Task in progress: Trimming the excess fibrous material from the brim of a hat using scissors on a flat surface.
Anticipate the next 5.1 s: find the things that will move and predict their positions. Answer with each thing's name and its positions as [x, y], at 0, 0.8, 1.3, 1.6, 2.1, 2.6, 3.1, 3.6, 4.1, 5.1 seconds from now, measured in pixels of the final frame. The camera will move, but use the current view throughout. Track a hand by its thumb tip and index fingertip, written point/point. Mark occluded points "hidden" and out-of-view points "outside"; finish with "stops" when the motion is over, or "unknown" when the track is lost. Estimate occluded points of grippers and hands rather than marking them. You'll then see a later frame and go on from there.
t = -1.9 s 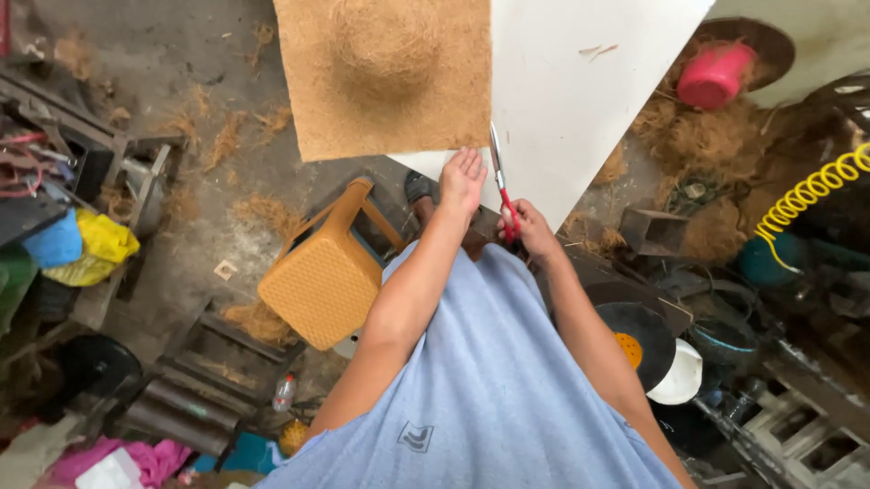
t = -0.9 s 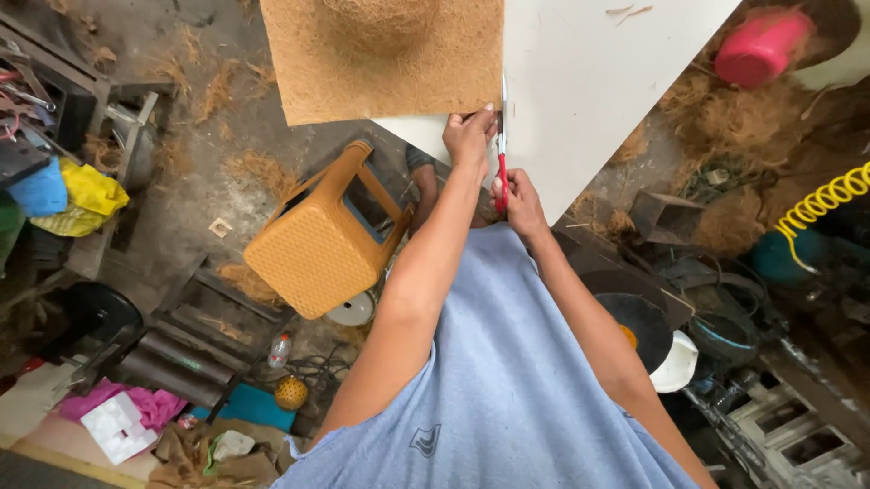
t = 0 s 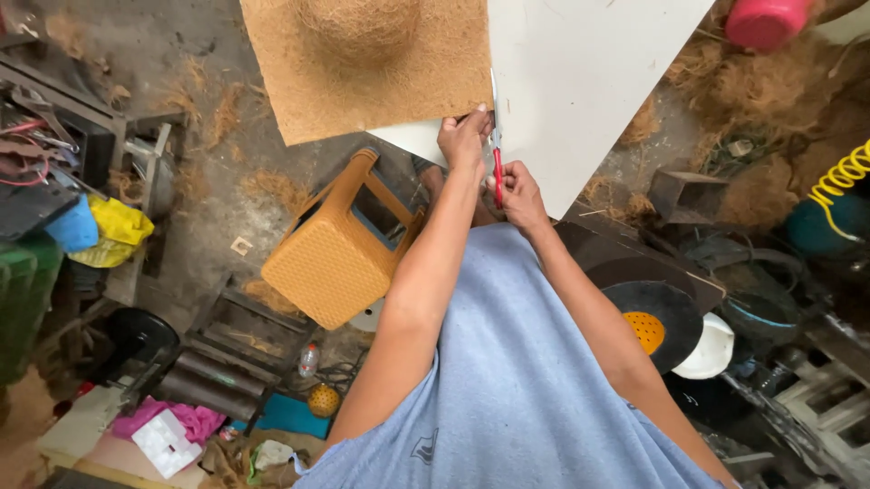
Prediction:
square-brimmed coir fiber hat: [370, 46] [366, 35] [366, 37] [367, 35] [369, 35] [367, 37] [367, 34] [361, 26] [364, 25] [368, 40]
red-handled scissors: [496, 147] [494, 135] [495, 133] [493, 120] [492, 115] [490, 115] [491, 105] [489, 106] [489, 91] [493, 75]
left hand: [486, 102]/[469, 112] [486, 112]/[470, 120] [485, 109]/[470, 120] [474, 108]/[466, 121] [474, 110]/[469, 124] [473, 112]/[468, 126] [476, 124]/[467, 138] [473, 126]/[463, 142] [471, 134]/[462, 149] [473, 146]/[466, 158]
right hand: [485, 178]/[494, 177] [482, 167]/[491, 164] [482, 167]/[490, 165] [482, 153]/[488, 153] [481, 142]/[487, 144] [479, 143]/[485, 145] [478, 132]/[482, 136] [472, 140]/[485, 139] [479, 128]/[482, 126] [479, 106]/[485, 111]

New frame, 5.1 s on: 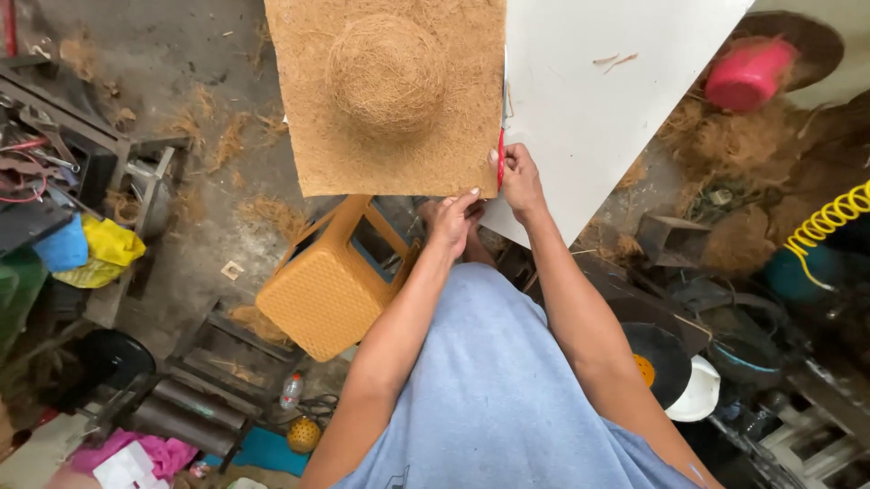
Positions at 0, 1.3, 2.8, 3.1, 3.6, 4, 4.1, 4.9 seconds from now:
red-handled scissors: [503, 125] [497, 127] [500, 100] [498, 101] [498, 101] [504, 83] stops
left hand: [481, 187]/[473, 198] [476, 191]/[468, 202] [473, 202]/[461, 215] [472, 203]/[460, 216] [471, 208]/[458, 220] [471, 215]/[457, 227] stops
right hand: [489, 151]/[494, 156] [482, 158]/[492, 163] [487, 127]/[494, 133] [484, 129]/[493, 135] [486, 128]/[493, 134] [490, 110]/[497, 116] stops

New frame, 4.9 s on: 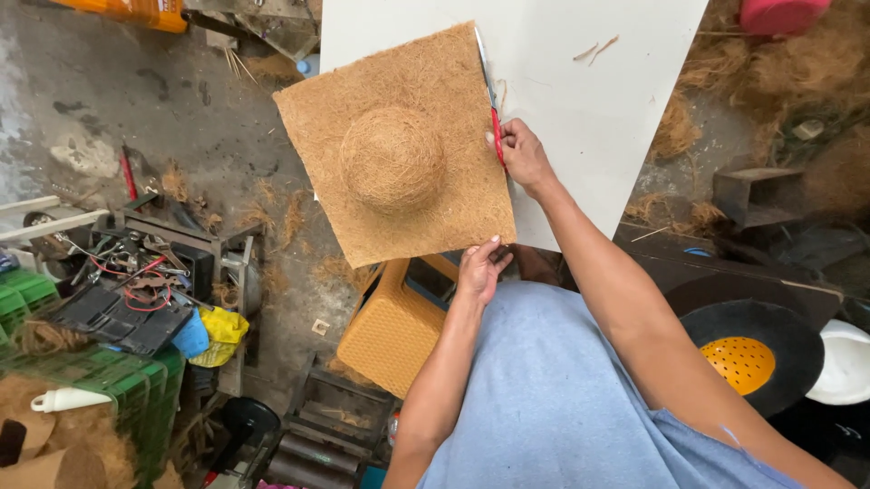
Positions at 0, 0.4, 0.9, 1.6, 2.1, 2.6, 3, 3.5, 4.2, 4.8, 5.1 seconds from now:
square-brimmed coir fiber hat: [396, 152] [394, 153] [396, 155] [398, 156] [399, 161] [372, 148] [333, 117] [399, 117] [399, 117] [409, 132] [412, 135]
red-handled scissors: [493, 106] [492, 109] [493, 106] [492, 96] [570, 97] [635, 161] [607, 198] [572, 232] [549, 210] [550, 204] [550, 198]
left hand: [499, 237]/[489, 251] [499, 238]/[487, 252] [500, 238]/[490, 252] [499, 242]/[492, 255] [482, 257]/[472, 265] [388, 238]/[361, 235] [339, 216]/[309, 191] [340, 201]/[307, 190] [496, 185]/[488, 184] [522, 163]/[511, 168] [525, 160]/[516, 169]
right hand: [487, 135]/[496, 139] [489, 137]/[496, 138] [486, 134]/[496, 135] [485, 127]/[495, 127] [553, 134]/[558, 130] [628, 182]/[629, 188] [600, 227]/[602, 227] [565, 262]/[575, 254] [551, 235]/[556, 234] [550, 234]/[554, 230] [548, 228]/[552, 224]

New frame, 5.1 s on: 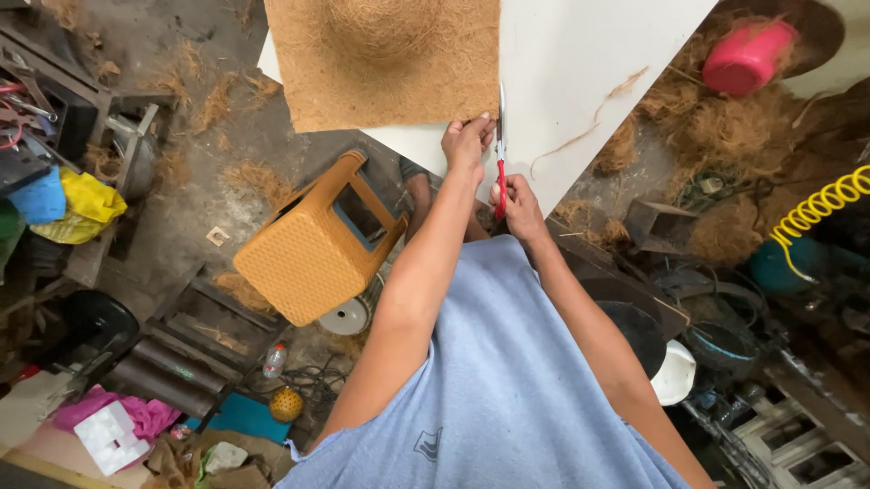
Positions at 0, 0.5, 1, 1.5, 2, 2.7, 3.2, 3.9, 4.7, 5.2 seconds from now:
red-handled scissors: [500, 158] [497, 154] [498, 154] [498, 144] [497, 143] [494, 133] [494, 138] [495, 123] stops
left hand: [490, 111]/[478, 119] [489, 113]/[478, 119] [489, 113]/[478, 120] [490, 121]/[480, 126] [488, 122]/[472, 128] [486, 135]/[476, 140] [458, 126]/[479, 93] stops
right hand: [490, 186]/[493, 184] [487, 183]/[493, 182] [487, 182]/[494, 182] [486, 173]/[492, 173] [485, 174]/[493, 173] [481, 163]/[489, 162] [486, 167]/[491, 170] [482, 150]/[485, 151] stops

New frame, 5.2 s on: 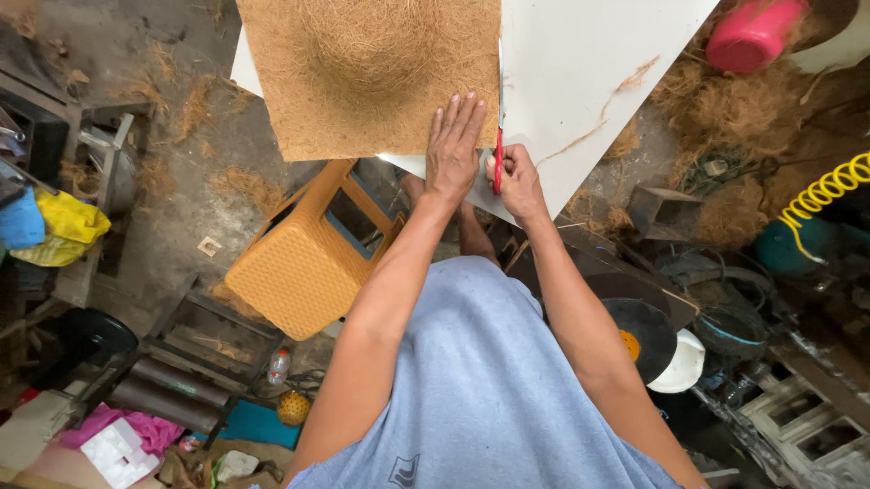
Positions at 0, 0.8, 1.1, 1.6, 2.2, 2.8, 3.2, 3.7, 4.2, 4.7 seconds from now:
square-brimmed coir fiber hat: [372, 58] [369, 41] [372, 49] [374, 51] [375, 56] [375, 51] stops
red-handled scissors: [500, 125] [499, 126] [499, 122] [501, 145] [501, 115] [500, 118] [499, 118] [502, 102] stops
left hand: [465, 138]/[485, 103] [464, 139]/[483, 106] [466, 149]/[483, 115] [468, 150]/[484, 116] [465, 160]/[485, 123] [460, 161]/[485, 123] [462, 162]/[485, 125] [459, 161]/[483, 127] [456, 159]/[484, 126] [464, 160]/[484, 125]
right hand: [487, 158]/[493, 159] [484, 162]/[494, 159] [487, 157]/[492, 155] [489, 179]/[492, 178] [490, 159]/[491, 151] [487, 153]/[493, 152] [486, 156]/[490, 156] [489, 139]/[491, 138] stops

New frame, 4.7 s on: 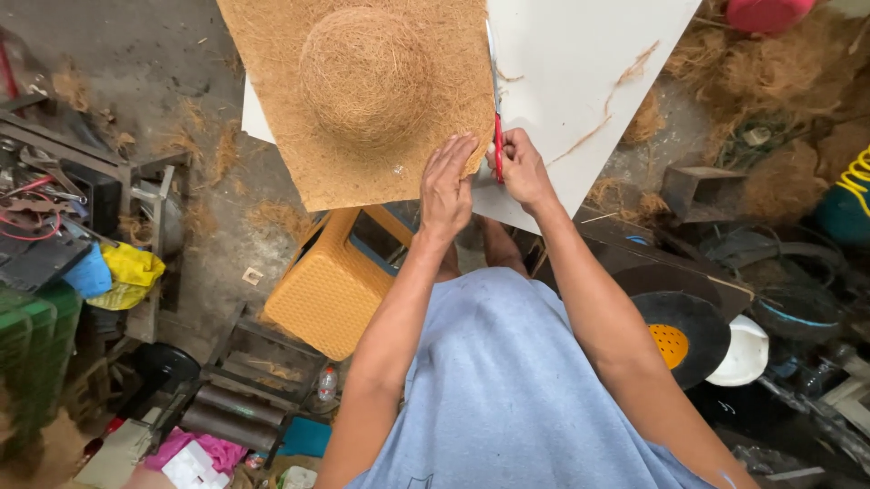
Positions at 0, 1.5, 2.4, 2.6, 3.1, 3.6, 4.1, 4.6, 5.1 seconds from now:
square-brimmed coir fiber hat: [366, 84] [369, 90] [369, 93] [371, 92] [370, 94] [371, 95] [373, 96] [376, 94] [382, 94]
red-handled scissors: [498, 111] [499, 102] [500, 93] [500, 93] [500, 84] [499, 87] [499, 74] [498, 76] [498, 66]
left hand: [464, 177]/[479, 142] [454, 177]/[472, 144] [458, 180]/[475, 152] [458, 180]/[475, 152] [456, 183]/[474, 157] [457, 185]/[473, 160] [456, 190]/[474, 164] [456, 191]/[473, 166] [458, 194]/[476, 173]
right hand: [487, 148]/[493, 148] [490, 139]/[494, 138] [497, 131]/[496, 128] [497, 132]/[497, 131] [499, 127]/[497, 122] [498, 130]/[496, 124] [497, 116]/[496, 111] [491, 116]/[494, 115] [494, 110]/[495, 106]

